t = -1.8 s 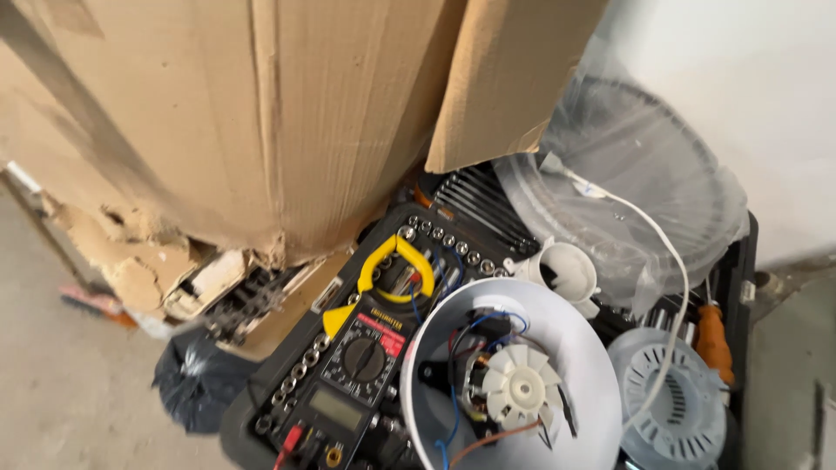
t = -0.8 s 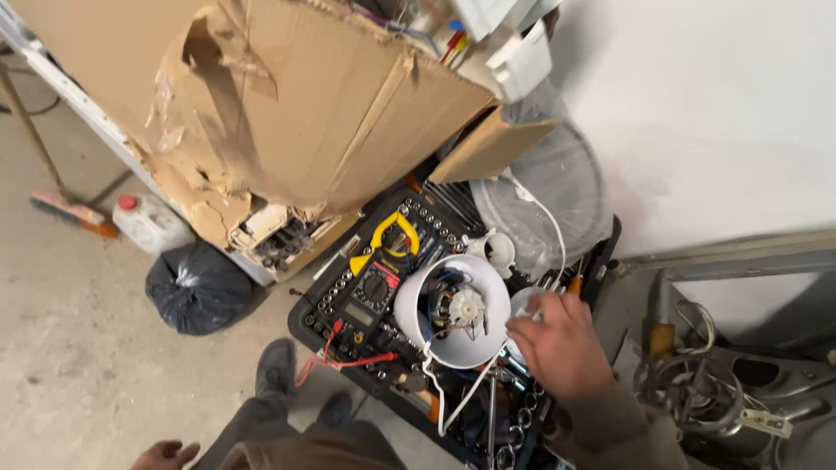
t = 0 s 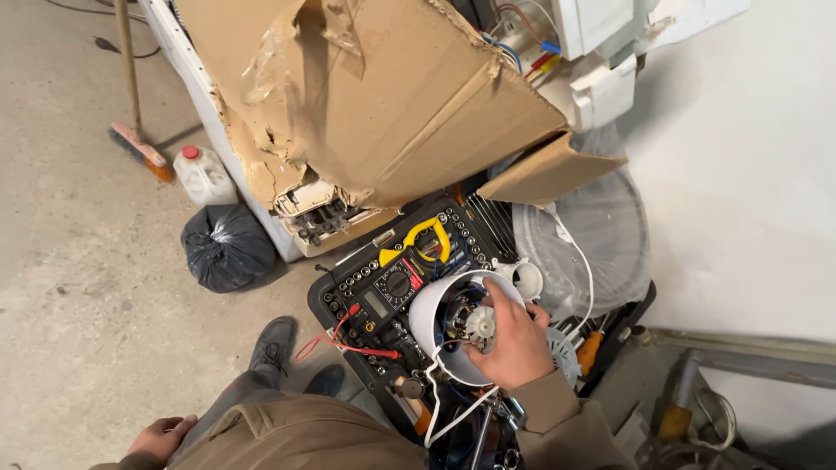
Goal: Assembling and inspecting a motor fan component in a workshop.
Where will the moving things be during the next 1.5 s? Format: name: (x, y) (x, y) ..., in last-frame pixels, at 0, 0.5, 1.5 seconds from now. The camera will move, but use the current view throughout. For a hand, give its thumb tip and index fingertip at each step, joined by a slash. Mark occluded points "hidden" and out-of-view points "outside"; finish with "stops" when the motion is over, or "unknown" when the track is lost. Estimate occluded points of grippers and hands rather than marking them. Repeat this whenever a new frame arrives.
white plastic motor housing: (465, 326) (463, 327) (497, 346)
electric motor with white fan: (475, 325) (471, 324) (515, 346)
left hand: (197, 412)/(184, 420) (201, 395)/(189, 397) (463, 415)/(418, 298)
right hand: (466, 351)/(487, 282) (461, 345)/(490, 282) (479, 369)/(542, 307)

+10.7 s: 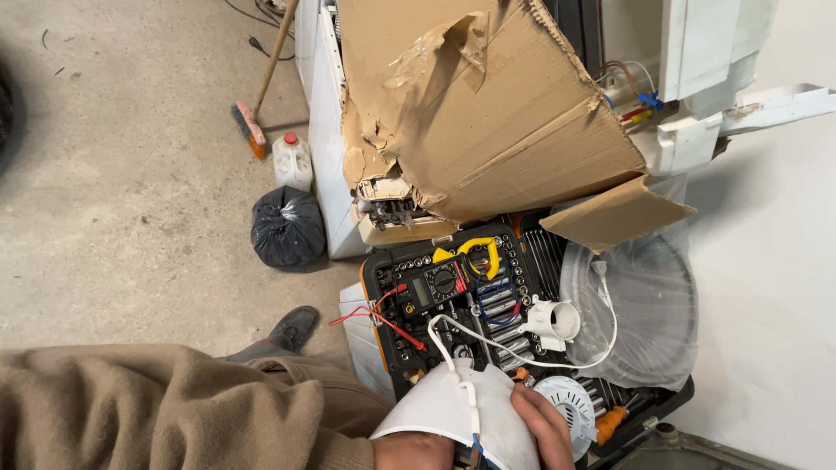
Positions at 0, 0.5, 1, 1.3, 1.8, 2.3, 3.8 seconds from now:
white plastic motor housing: (457, 420) (455, 418) (453, 433) (450, 437) (463, 409) (463, 380) (484, 349)
electric motor with white fan: hidden hidden (436, 467) (438, 461) (455, 427) (459, 396) (481, 350)
right hand: (508, 435)/(514, 397) (511, 435)/(517, 396) (493, 452)/(500, 401) outside/(482, 383) (562, 407)/(493, 352) (485, 424)/(492, 390) outside/(515, 456)

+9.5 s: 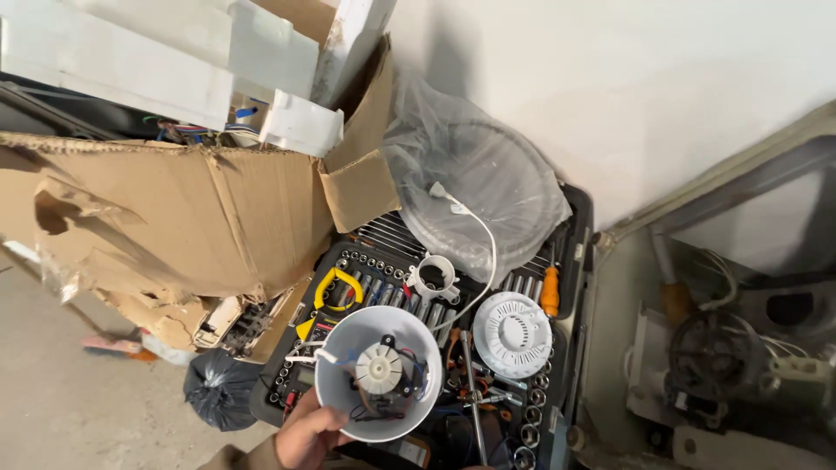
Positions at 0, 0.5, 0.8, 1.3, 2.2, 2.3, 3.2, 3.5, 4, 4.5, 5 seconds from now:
white plastic motor housing: (379, 373) (410, 361) (413, 361) (414, 373) (423, 379) (425, 382) (409, 376) (407, 370) (408, 369) (411, 362) (414, 383)
electric motor with white fan: (381, 371) (412, 361) (413, 361) (412, 372) (426, 381) (429, 387) (413, 382) (410, 378) (411, 377) (410, 367) (417, 382)
left hand: (337, 419)/(360, 376) (374, 391)/(377, 350) (374, 404)/(361, 356) (350, 344)/(352, 334) (327, 315)/(322, 312) (328, 313)/(312, 291) (365, 369)/(358, 361) (364, 361)/(367, 348) (370, 354)/(367, 347) (376, 361)/(377, 347) (382, 384)/(382, 365)

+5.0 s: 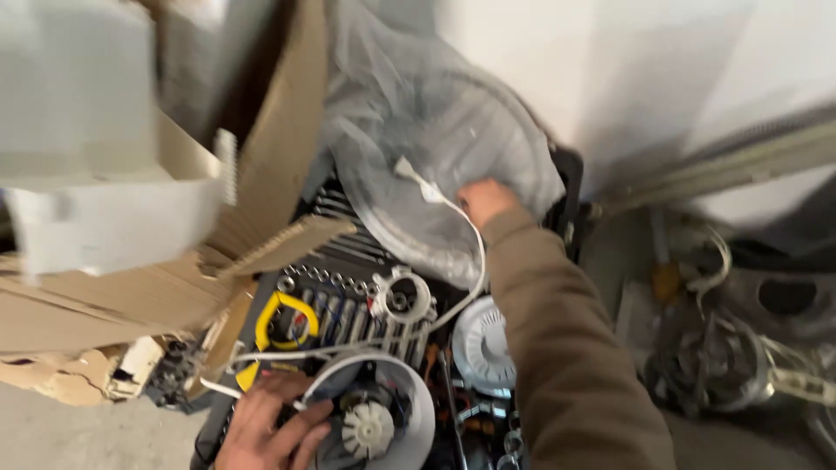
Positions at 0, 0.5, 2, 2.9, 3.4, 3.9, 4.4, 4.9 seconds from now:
white plastic motor housing: (366, 418) (361, 435) (364, 409) stops
electric motor with white fan: (367, 426) (361, 443) (366, 405) stops
long chrome socket wrench: hidden hidden (474, 407) outside (544, 465) (475, 399) (438, 400) (439, 398)
left hand: (325, 430)/(322, 410) (330, 447)/(322, 394) outside outside outside outside/(272, 457) (269, 469)/(274, 455) (273, 458)/(275, 447)
right hand: (463, 205)/(460, 200) (479, 213)/(474, 208) (492, 403)/(493, 386) (584, 439)/(586, 426) (526, 449)/(530, 439) (462, 372)/(476, 367) (444, 375)/(453, 368) (544, 317)/(561, 306)

